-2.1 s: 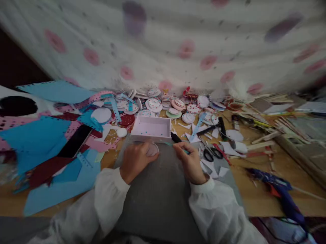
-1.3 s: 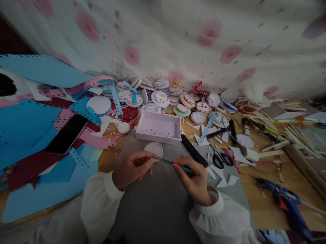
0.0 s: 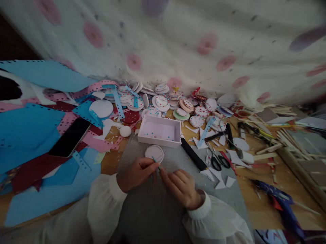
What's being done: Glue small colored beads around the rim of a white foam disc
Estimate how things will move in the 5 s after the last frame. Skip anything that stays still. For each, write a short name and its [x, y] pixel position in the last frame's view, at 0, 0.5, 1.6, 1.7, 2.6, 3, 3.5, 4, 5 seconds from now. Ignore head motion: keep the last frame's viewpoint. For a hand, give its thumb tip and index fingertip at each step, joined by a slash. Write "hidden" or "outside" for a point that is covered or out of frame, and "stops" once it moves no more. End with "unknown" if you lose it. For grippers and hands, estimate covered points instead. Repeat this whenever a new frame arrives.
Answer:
teal tweezers: [157, 165] [155, 167] [154, 179] [154, 180] [153, 184] [153, 184] [154, 184] [153, 186] [153, 180]
blue hot glue gun: [276, 195] [276, 195] [280, 196] [282, 198] [285, 202] [285, 202] [300, 190] [318, 175] [190, 157]
black pen-shaped tool: [193, 154] [193, 154] [193, 154] [193, 154] [207, 146] [190, 140] stops
white box of beads: [160, 131] [158, 132] [151, 127] stops
left hand: [161, 164]/[155, 179] [158, 164]/[158, 176] [160, 172]/[155, 180] stops
right hand: [165, 179]/[156, 173] [172, 146]/[167, 142] [273, 192]/[282, 191] [272, 197]/[276, 195] [205, 154]/[202, 146] [192, 145]/[192, 136] unknown

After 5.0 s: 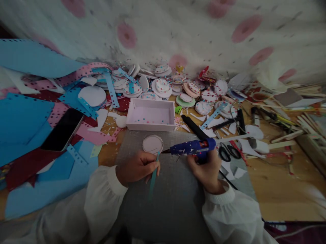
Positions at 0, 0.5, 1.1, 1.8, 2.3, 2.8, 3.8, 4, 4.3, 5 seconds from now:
teal tweezers: [154, 175] [154, 175] [154, 176] [163, 196] [176, 166] [173, 167] [166, 173] [167, 171] stops
blue hot glue gun: [195, 148] [193, 149] [192, 139] stops
left hand: [160, 166]/[156, 177] [159, 167]/[155, 177] [160, 167]/[156, 177] [160, 175]/[153, 196] [148, 157]/[154, 136] [147, 160]/[162, 139] [139, 158]/[159, 139] [136, 155]/[153, 136] [137, 143]/[144, 132] [135, 143]/[144, 140]
right hand: [192, 154]/[195, 148] [191, 154]/[193, 148] [191, 147]/[198, 146] [162, 194]/[160, 197] [169, 164]/[171, 165] [166, 164]/[168, 165] [163, 170]/[162, 174] [163, 170]/[162, 173] [164, 169]/[163, 173] [164, 168]/[165, 172]

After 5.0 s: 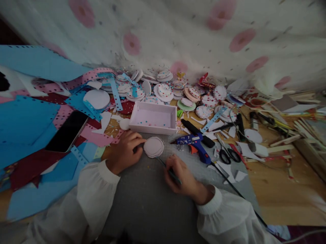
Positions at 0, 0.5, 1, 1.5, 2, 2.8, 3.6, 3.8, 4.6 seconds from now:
teal tweezers: [170, 171] [170, 172] [171, 172] [170, 171] [170, 172] [170, 174] [180, 176] [183, 177] [182, 126]
left hand: [138, 145]/[147, 142] [144, 143]/[148, 143] [146, 144]/[146, 140] [146, 146]/[147, 145] [146, 146]/[149, 142] [146, 145]/[149, 140] [146, 146]/[152, 141] [148, 151]/[151, 140] [149, 155]/[149, 143]
right hand: [167, 170]/[168, 174] [167, 171]/[167, 174] [167, 171]/[166, 173] [168, 171]/[168, 173] [168, 170]/[168, 174] [167, 172]/[166, 176] [175, 174]/[180, 180] [178, 172]/[182, 178] [174, 127]/[174, 125]

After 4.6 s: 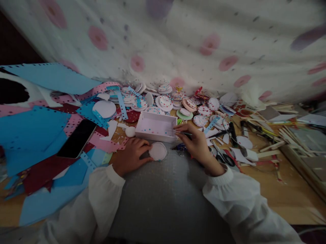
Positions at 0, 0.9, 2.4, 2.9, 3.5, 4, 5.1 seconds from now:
white foam disc: [158, 151] [157, 147] [160, 154] [161, 158] stops
teal tweezers: [183, 134] [177, 138] [176, 138] [176, 137] [179, 137] [175, 137] [185, 138]
left hand: [154, 160]/[153, 149] [149, 149]/[151, 144] [154, 158]/[153, 158] [150, 152]/[150, 150] [143, 146]/[149, 144] stops
right hand: [177, 134]/[176, 133] [174, 139]/[169, 138] [172, 137]/[169, 137] [172, 137]/[169, 136] [176, 136]/[174, 136] [174, 136]/[171, 137] [182, 139]/[183, 138]

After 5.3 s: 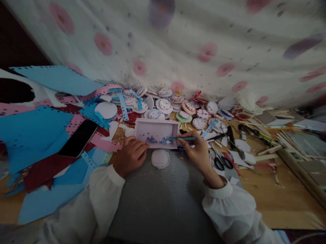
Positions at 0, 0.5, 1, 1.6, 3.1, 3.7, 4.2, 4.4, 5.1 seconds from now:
teal tweezers: [182, 139] [171, 143] [161, 139] [172, 137] [183, 156] [188, 157] [157, 160] [157, 168] [157, 171]
blue hot glue gun: [181, 150] [181, 150] [181, 150] [181, 150] [181, 150] [181, 150] [181, 150] [192, 151] [196, 149]
left hand: [145, 149]/[150, 148] [146, 149]/[153, 144] [147, 150]/[152, 147] [145, 148]/[152, 144] [158, 155]/[161, 155] [157, 154]/[161, 156] [158, 154]/[159, 163] [158, 155]/[158, 164] [162, 157]/[159, 168]
right hand: [179, 139]/[181, 138] [167, 144]/[165, 144] [163, 137]/[159, 139] [170, 134]/[166, 135] [179, 156]/[182, 155] [184, 155]/[186, 157] [171, 169]/[162, 168] [193, 152]/[198, 149] [190, 153]/[199, 150]

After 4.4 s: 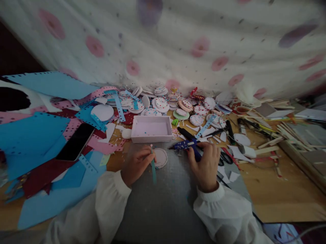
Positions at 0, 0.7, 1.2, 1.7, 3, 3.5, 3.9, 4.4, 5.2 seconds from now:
teal tweezers: [153, 167] [153, 170] [154, 170] [154, 171] [154, 159] [203, 150] [180, 158] [177, 162] [180, 167]
left hand: [154, 153]/[154, 163] [158, 155]/[156, 166] [159, 158]/[156, 168] [159, 158]/[157, 168] [155, 153]/[156, 161] [157, 165]/[161, 146] [158, 167]/[163, 145] stops
right hand: [190, 149]/[195, 145] [187, 149]/[196, 146] [183, 153]/[190, 147] [182, 153]/[189, 148] [159, 168]/[153, 173] [197, 147]/[202, 150] [176, 157]/[180, 158] [172, 160]/[175, 163] [173, 166]/[175, 168]

